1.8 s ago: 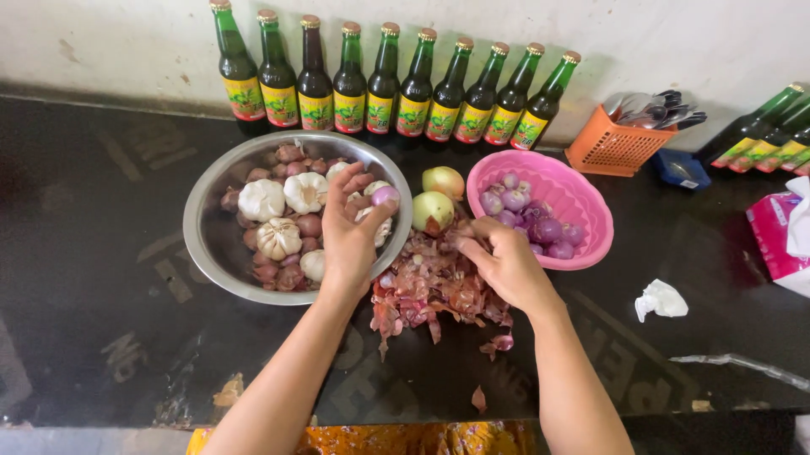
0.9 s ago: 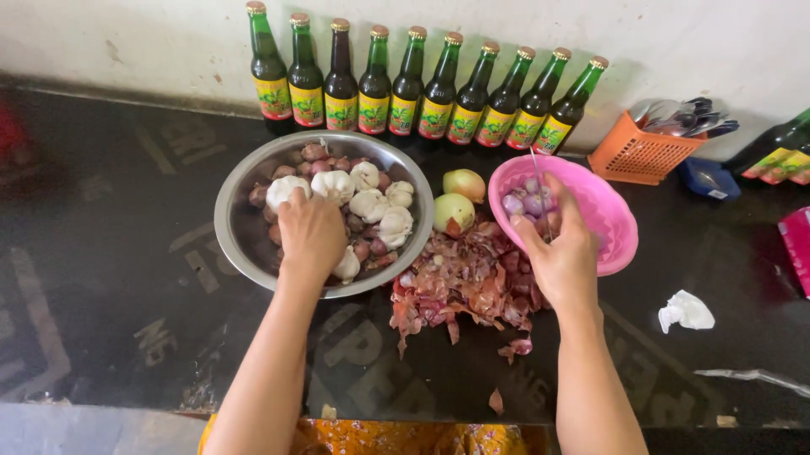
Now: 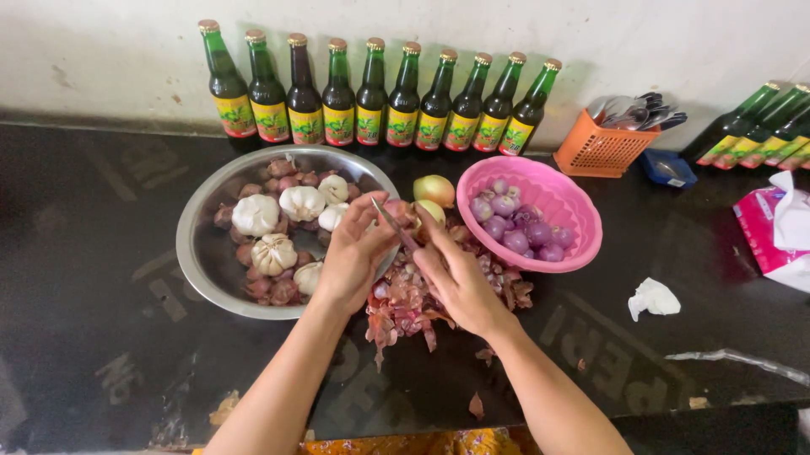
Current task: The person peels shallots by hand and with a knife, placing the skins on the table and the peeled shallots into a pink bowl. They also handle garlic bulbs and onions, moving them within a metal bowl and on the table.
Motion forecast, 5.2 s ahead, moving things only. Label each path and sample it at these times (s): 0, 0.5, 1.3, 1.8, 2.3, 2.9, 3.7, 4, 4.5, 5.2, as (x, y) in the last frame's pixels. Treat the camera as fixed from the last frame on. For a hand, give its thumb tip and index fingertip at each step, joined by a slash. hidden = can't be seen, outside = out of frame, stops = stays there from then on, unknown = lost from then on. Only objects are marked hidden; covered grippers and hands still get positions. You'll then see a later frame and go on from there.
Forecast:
knife with orange handle: (410, 244) (412, 236) (439, 255) (451, 244) (413, 243) (435, 247) (449, 244) (462, 236) (412, 245) (449, 221)
large purple shallot: (396, 215) (390, 220) (402, 225) (391, 217) (386, 212) (401, 221) (400, 227) (387, 221) (387, 215) (416, 247)
left hand: (390, 222)/(386, 198) (397, 231)/(385, 207) (391, 225)/(394, 208) (389, 228)/(384, 200) (385, 221)/(386, 191) (399, 227)/(403, 208) (391, 237)/(402, 201) (383, 227)/(377, 203) (378, 220)/(374, 199) (420, 257)/(412, 232)
right hand: (418, 254)/(415, 209) (419, 248)/(412, 214) (446, 231)/(426, 239) (458, 222)/(441, 225) (419, 256)/(413, 214) (438, 235)/(427, 235) (447, 231)/(430, 213) (467, 221)/(448, 204) (417, 257)/(415, 213) (453, 219)/(451, 223)

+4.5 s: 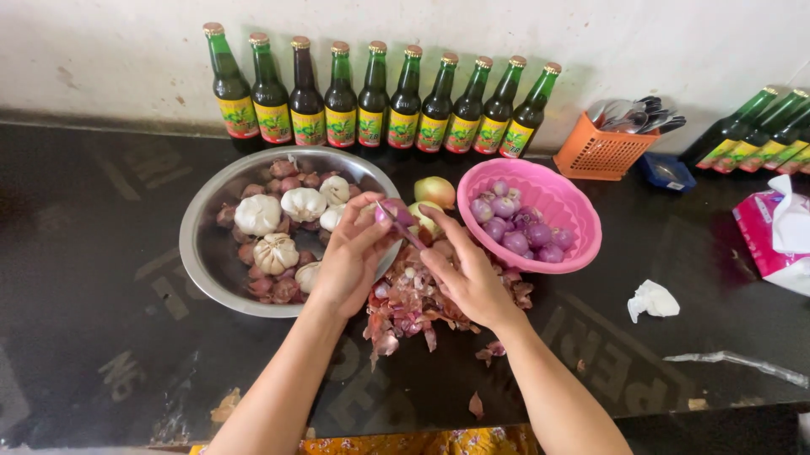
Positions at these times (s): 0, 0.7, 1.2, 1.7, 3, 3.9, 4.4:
knife with orange handle: (418, 244) (455, 220) (437, 241) (451, 248) (444, 258) (526, 222) (494, 231)
large purple shallot: (392, 214) (422, 246) (402, 226) (389, 217) (390, 211) (502, 206) hidden
left hand: (384, 219)/(380, 197) (425, 256)/(417, 231) (406, 240)/(399, 203) (396, 229)/(384, 200) (379, 221)/(377, 192) (309, 227)/(308, 228) (336, 232)/(328, 215)
right hand: (422, 256)/(421, 213) (458, 219)/(456, 222) (441, 237)/(424, 216) (453, 236)/(440, 197) (434, 248)/(430, 206) (489, 214)/(517, 175) (463, 226)/(475, 197)

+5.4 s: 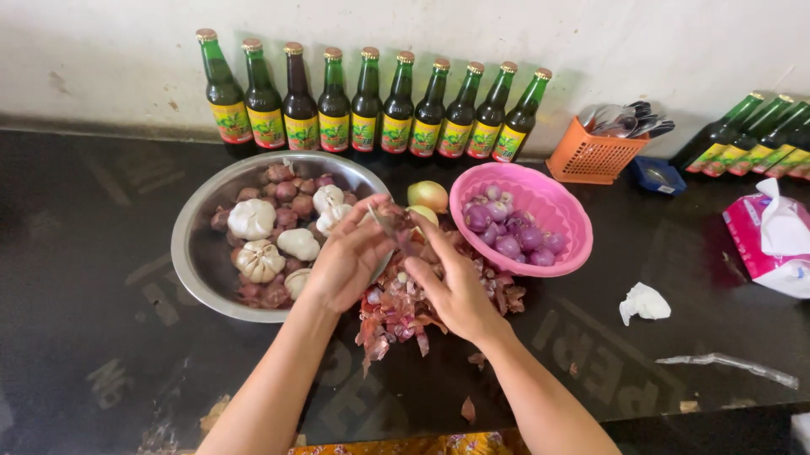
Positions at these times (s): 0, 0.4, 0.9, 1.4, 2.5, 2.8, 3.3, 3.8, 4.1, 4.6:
knife with orange handle: (410, 249) (414, 243) (409, 245) (433, 253) (426, 252) (446, 253) (420, 256) (419, 254) (440, 257) (433, 262)
dark-skinned purple shallot: (391, 217) (397, 221) (395, 217) (417, 245) (415, 250) (402, 229) (388, 234) (387, 236) (394, 228) (389, 220)
left hand: (378, 221)/(383, 196) (393, 234)/(396, 205) (393, 233)/(386, 207) (421, 261)/(409, 235) (420, 260)/(399, 238) (386, 229)/(394, 206) (395, 238)/(383, 217) (393, 242)/(386, 218) (388, 238)/(386, 209) (384, 233)/(383, 206)
right hand: (408, 261)/(413, 214) (419, 252)/(416, 212) (413, 259)/(412, 216) (435, 240)/(432, 240) (429, 240)/(428, 244) (456, 227)/(437, 235) (422, 248)/(407, 226) (419, 254)/(404, 230) (443, 235)/(415, 217) (431, 242)/(408, 219)

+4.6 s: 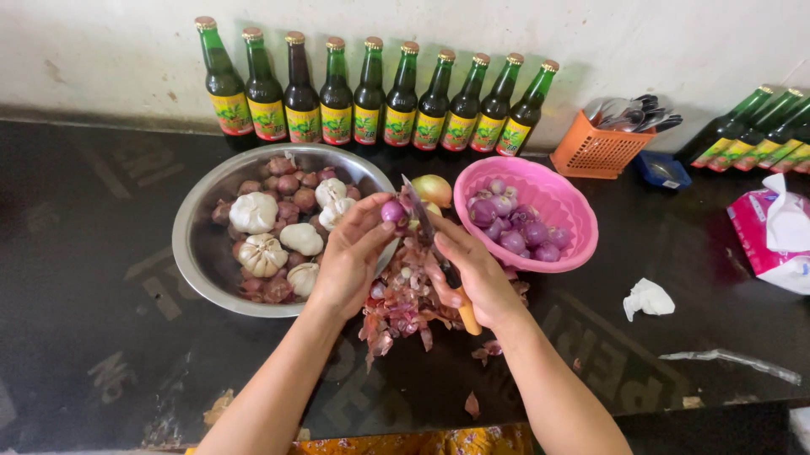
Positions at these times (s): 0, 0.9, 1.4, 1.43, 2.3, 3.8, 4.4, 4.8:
knife with orange handle: (439, 255) (438, 253) (418, 247) (418, 247) (431, 241) (449, 251) (455, 254) (512, 208)
dark-skinned purple shallot: (395, 212) (393, 218) (387, 211) (389, 213) (420, 245) (391, 209) (424, 237) (496, 215)
left hand: (390, 226)/(388, 198) (392, 233)/(388, 201) (390, 225)/(382, 194) (392, 226)/(384, 195) (430, 259)/(415, 234) (371, 209)/(386, 193) (426, 247)/(413, 208) (302, 205)/(300, 174)
right hand: (438, 236)/(414, 212) (438, 235)/(422, 211) (424, 254)/(421, 212) (423, 254)/(421, 211) (435, 242)/(438, 242) (450, 236)/(444, 251) (424, 262)/(425, 228) (487, 219)/(506, 202)

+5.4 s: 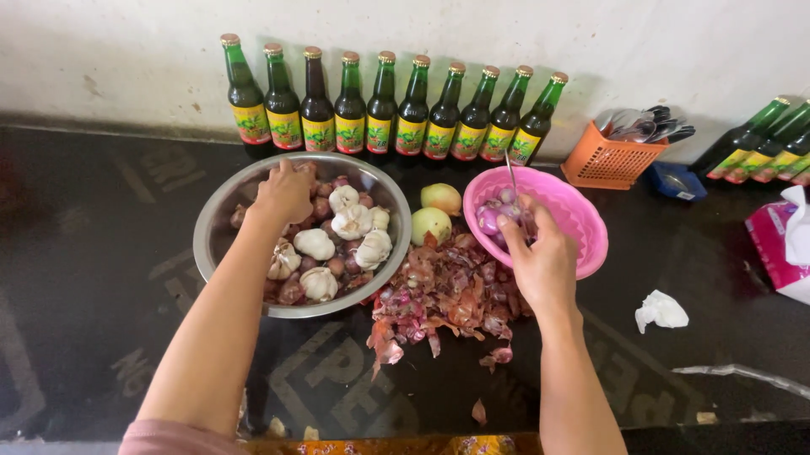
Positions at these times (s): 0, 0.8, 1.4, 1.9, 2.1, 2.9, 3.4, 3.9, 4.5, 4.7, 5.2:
knife with orange handle: (520, 212) (425, 244) (447, 265) (446, 262) (430, 257) (465, 254) (438, 257) (448, 251) (452, 253) (434, 248) (432, 252)
left hand: (302, 202)/(310, 184) (411, 235)/(403, 214) (428, 255)/(434, 236) (421, 249)/(415, 221) (420, 252)/(407, 217) (391, 221)/(397, 201) (406, 229)/(409, 214) (418, 234)/(415, 216) (422, 238)/(418, 219) (418, 238)/(413, 220) (422, 245)/(410, 214)
right hand: (502, 221)/(522, 197) (431, 259)/(426, 223) (453, 240)/(444, 250) (454, 242)/(439, 245) (434, 259)/(428, 225) (465, 237)/(449, 224) (437, 256)/(434, 224) (450, 240)/(438, 217) (454, 242)/(440, 221) (439, 257)/(428, 233) (440, 257)/(429, 232)

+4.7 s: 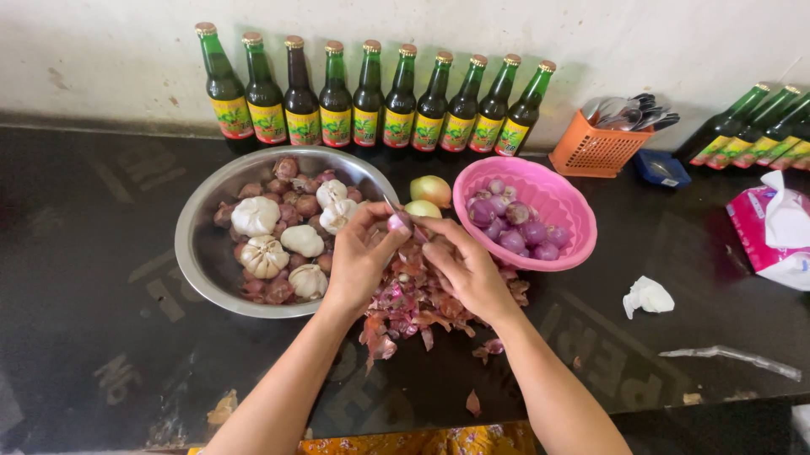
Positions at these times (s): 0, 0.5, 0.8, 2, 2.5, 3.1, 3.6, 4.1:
knife with orange handle: (421, 240) (420, 245) (430, 240) (423, 241) (441, 252) (471, 244) (418, 246) (456, 240)
small round shallot: (399, 224) (400, 228) (403, 225) (394, 216) (416, 229) (406, 237) (396, 225) (394, 219)
left hand: (405, 230)/(399, 211) (410, 237)/(396, 204) (408, 237)/(395, 199) (398, 224)/(387, 205) (419, 241)/(414, 218) (405, 245)/(402, 213) (401, 239)/(397, 213) (392, 228)/(387, 193)
right hand: (427, 249)/(415, 224) (429, 249)/(417, 223) (434, 243)/(420, 219) (428, 251)/(422, 214) (448, 231)/(437, 233) (481, 213)/(445, 220) (424, 256)/(418, 218) (459, 227)/(442, 205)

